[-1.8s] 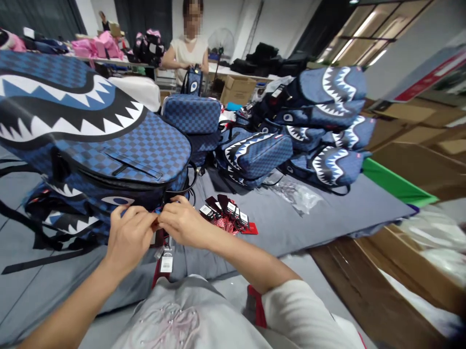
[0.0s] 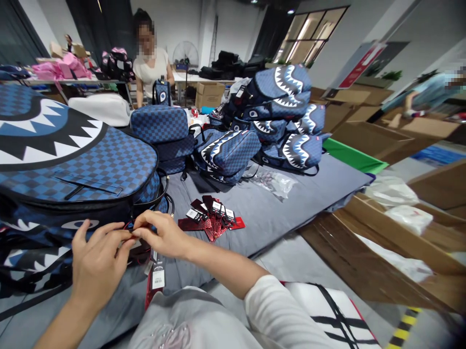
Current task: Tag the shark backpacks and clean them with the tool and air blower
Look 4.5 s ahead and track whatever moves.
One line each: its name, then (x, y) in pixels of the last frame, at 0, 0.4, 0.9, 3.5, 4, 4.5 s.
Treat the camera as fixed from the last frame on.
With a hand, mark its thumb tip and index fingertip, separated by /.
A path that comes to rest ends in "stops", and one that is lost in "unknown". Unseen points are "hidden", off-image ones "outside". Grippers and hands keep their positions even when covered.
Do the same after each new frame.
bunch of red and black hang tags: (212, 217) (212, 217) (212, 217) (212, 217) (206, 189) (197, 194)
black hang tag with red loop: (136, 247) (139, 245) (142, 245) (148, 249) stops
red plastic stool with white plaid cushion: (328, 314) (328, 314) (328, 314) hidden hidden (299, 254)
left hand: (129, 239)/(132, 237) (130, 240)/(138, 237) (133, 238)/(140, 234) (212, 265)/(216, 254) (207, 202)/(202, 196) (201, 202)/(196, 201)
right hand: (132, 231)/(134, 232) (136, 231)/(138, 230) (141, 228)/(143, 227) unknown

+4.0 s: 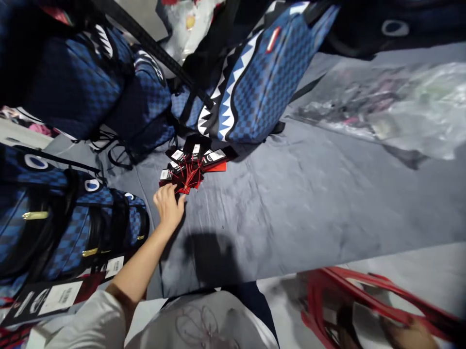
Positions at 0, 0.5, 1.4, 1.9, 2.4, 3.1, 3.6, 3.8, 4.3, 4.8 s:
bunch of red and black hang tags: (191, 169) (176, 167) (170, 200) (163, 214) (150, 220) (159, 216) (158, 210) (161, 210) (166, 212) (131, 233)
left hand: (184, 195)/(176, 185) (186, 188)/(181, 187) (207, 218)/(209, 218) (204, 227)/(205, 226) (207, 228)/(210, 228) (213, 229)/(209, 208) (219, 229)/(213, 207) (220, 229)/(214, 207) (223, 230)/(217, 208) (227, 230)/(217, 203)

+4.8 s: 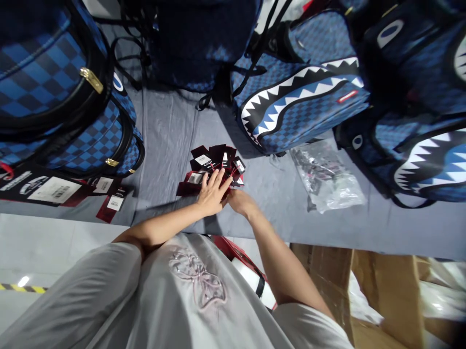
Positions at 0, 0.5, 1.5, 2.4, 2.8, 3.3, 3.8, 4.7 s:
bunch of red and black hang tags: (215, 174) (228, 201) (213, 207) (230, 229) (305, 272) (428, 319) (462, 319) outside
left hand: (226, 198)/(230, 177) (235, 197)/(247, 179) (240, 205)/(238, 197) (261, 229)/(255, 230) (343, 249)/(322, 255) (444, 284)/(423, 289) outside/(455, 290) outside
right hand: (227, 196)/(225, 198) (256, 196)/(254, 195) (241, 200)/(245, 197) (265, 230)/(275, 233) outside outside outside outside

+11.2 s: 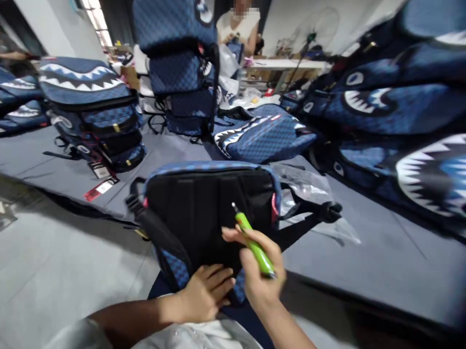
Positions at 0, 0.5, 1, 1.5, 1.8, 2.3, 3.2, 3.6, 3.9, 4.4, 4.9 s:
blue checkered shark backpack with black back panel: (208, 228) (219, 232) (220, 225) (209, 212) (206, 210) (204, 208) (202, 203) (203, 206) (213, 222) (214, 244) (225, 264)
green pen-shaped tool: (254, 246) (278, 243) (265, 245) (282, 221) (277, 218) (273, 211) (278, 214) (276, 215) (275, 211) (287, 241) (271, 241)
left hand: (229, 305)/(235, 284) (246, 208)/(248, 203) (249, 190)/(235, 184) (247, 215)/(243, 210) (246, 215)/(242, 210) (245, 214)/(242, 210) (245, 213)/(242, 211) (245, 214)/(242, 210) (247, 215)/(242, 208) (257, 197)/(236, 194) (227, 218)/(221, 218)
right hand: (239, 260)/(242, 242) (265, 235)/(275, 227) (257, 238)/(265, 227) (262, 211)/(261, 215) (255, 211)/(256, 214) (254, 207)/(255, 212) (255, 209)/(255, 213) (254, 208)/(255, 212) (253, 206)/(255, 214) (272, 228)/(277, 216) (253, 234)/(246, 225)

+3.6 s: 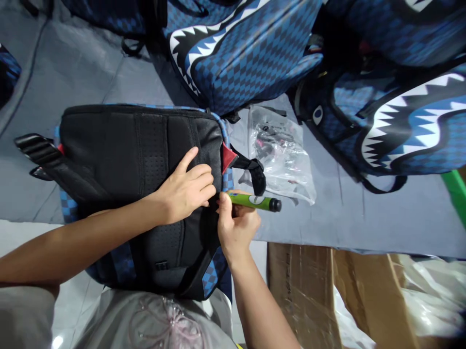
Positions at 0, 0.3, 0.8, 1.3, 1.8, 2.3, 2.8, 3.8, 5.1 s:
blue checkered shark backpack with black back panel: (144, 194) (163, 217) (151, 306) (174, 314) (177, 281) (172, 251) (166, 248) (156, 246) (152, 238)
green pen-shaped tool: (252, 202) (252, 194) (282, 307) (250, 286) (203, 285) (232, 255) (205, 229) (197, 227) (193, 229)
left hand: (210, 196)/(205, 192) (213, 199)/(206, 189) (242, 237)/(194, 204) (174, 257)/(167, 243) (180, 208)/(212, 154) (185, 197)/(211, 149) (188, 199)/(216, 147) (190, 188)/(211, 148) (192, 187)/(208, 151)
right hand: (223, 192)/(223, 193) (223, 191)/(223, 194) (257, 277)/(278, 274) (221, 267)/(210, 270) (193, 266)/(178, 275) (208, 248)/(214, 224) (197, 229)/(186, 217) (189, 228)/(181, 219) (189, 227)/(178, 215)

